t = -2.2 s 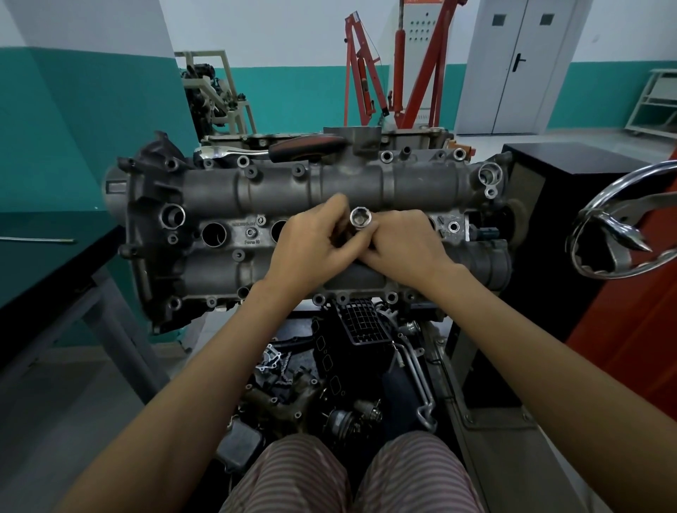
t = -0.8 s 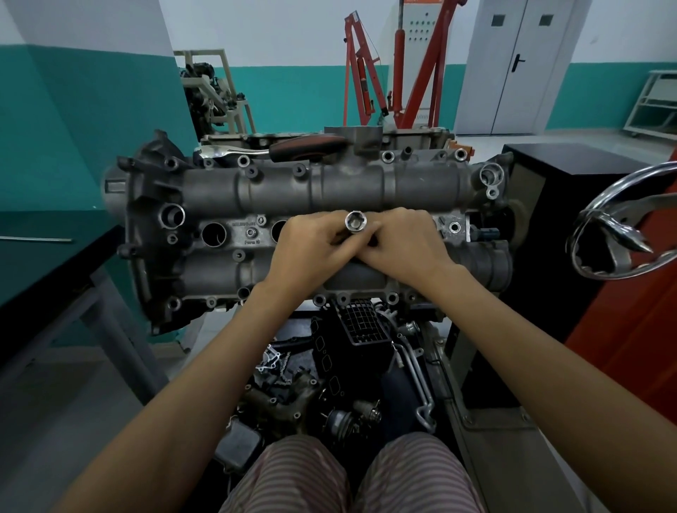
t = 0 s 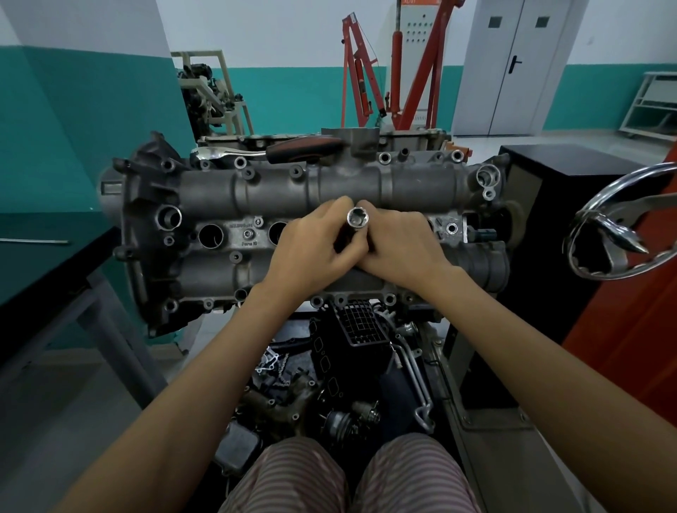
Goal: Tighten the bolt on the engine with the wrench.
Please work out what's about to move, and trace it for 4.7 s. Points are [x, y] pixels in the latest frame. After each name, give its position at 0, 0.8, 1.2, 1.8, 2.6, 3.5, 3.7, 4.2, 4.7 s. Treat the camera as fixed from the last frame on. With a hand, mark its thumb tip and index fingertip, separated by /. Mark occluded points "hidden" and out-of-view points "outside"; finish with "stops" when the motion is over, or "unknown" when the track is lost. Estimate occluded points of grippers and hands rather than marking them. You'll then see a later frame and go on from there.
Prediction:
left hand: [364, 222]/[345, 229] [369, 222]/[340, 233] [372, 220]/[343, 234] [374, 220]/[346, 241] [365, 221]/[348, 230] [373, 218]/[360, 240] [365, 222]/[341, 228] [367, 222]/[341, 235] [370, 220]/[348, 241]
right hand: [345, 238]/[361, 225] [349, 231]/[365, 237] [343, 232]/[356, 229] [344, 230]/[363, 238] [343, 235]/[357, 224] [344, 231]/[362, 234] [342, 236]/[362, 230] [346, 235]/[361, 233] [346, 230]/[365, 239]

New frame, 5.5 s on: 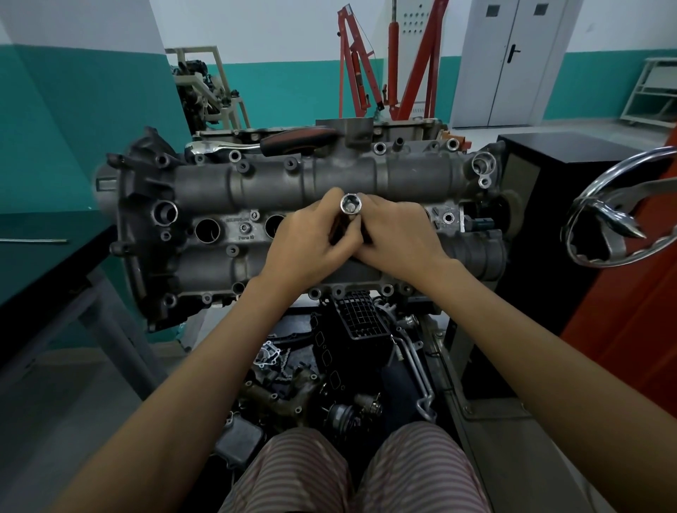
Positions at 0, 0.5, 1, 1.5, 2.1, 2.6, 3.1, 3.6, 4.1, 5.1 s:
right hand: [340, 225]/[353, 212] [344, 226]/[361, 224] [339, 223]/[355, 220] [341, 225]/[355, 223] [340, 224]/[351, 212] [342, 224]/[359, 224] [348, 227]/[365, 231] [342, 226]/[357, 218] [338, 226]/[354, 216] [337, 224]/[356, 223]

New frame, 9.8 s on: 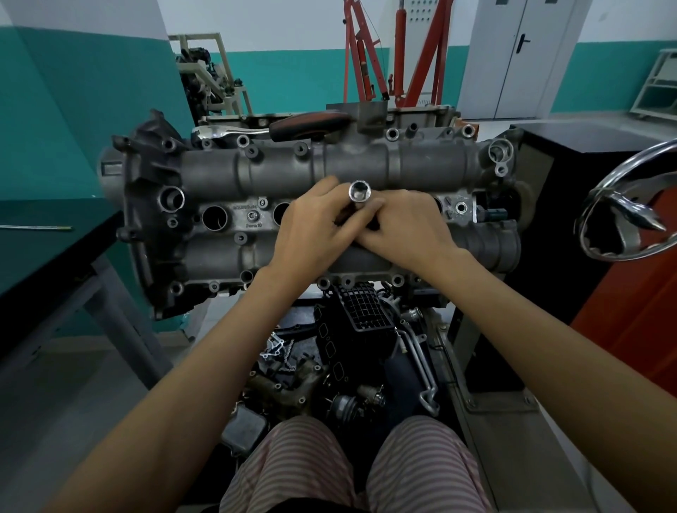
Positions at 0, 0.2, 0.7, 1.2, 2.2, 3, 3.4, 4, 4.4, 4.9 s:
right hand: [344, 211]/[359, 206] [353, 213]/[367, 214] [354, 210]/[367, 210] [353, 213]/[366, 210] [351, 213]/[366, 204] [350, 212]/[370, 218] [345, 212]/[367, 213] [352, 211]/[364, 206] [349, 211]/[366, 213] [351, 211]/[368, 210]

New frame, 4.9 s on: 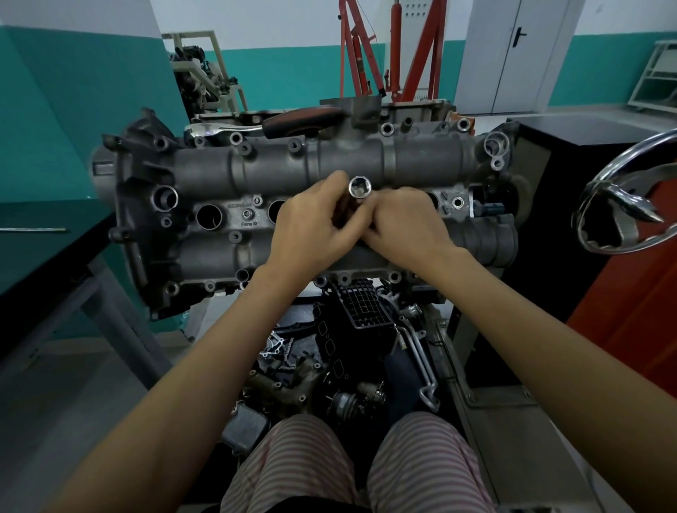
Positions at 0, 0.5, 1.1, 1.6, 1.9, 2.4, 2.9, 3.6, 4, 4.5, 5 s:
right hand: [346, 207]/[364, 207] [347, 208]/[365, 208] [347, 207]/[359, 192] [346, 207]/[361, 193] [347, 207]/[361, 206] [351, 208]/[371, 220] [348, 207]/[363, 212] [343, 209]/[364, 198] [346, 207]/[360, 191] stops

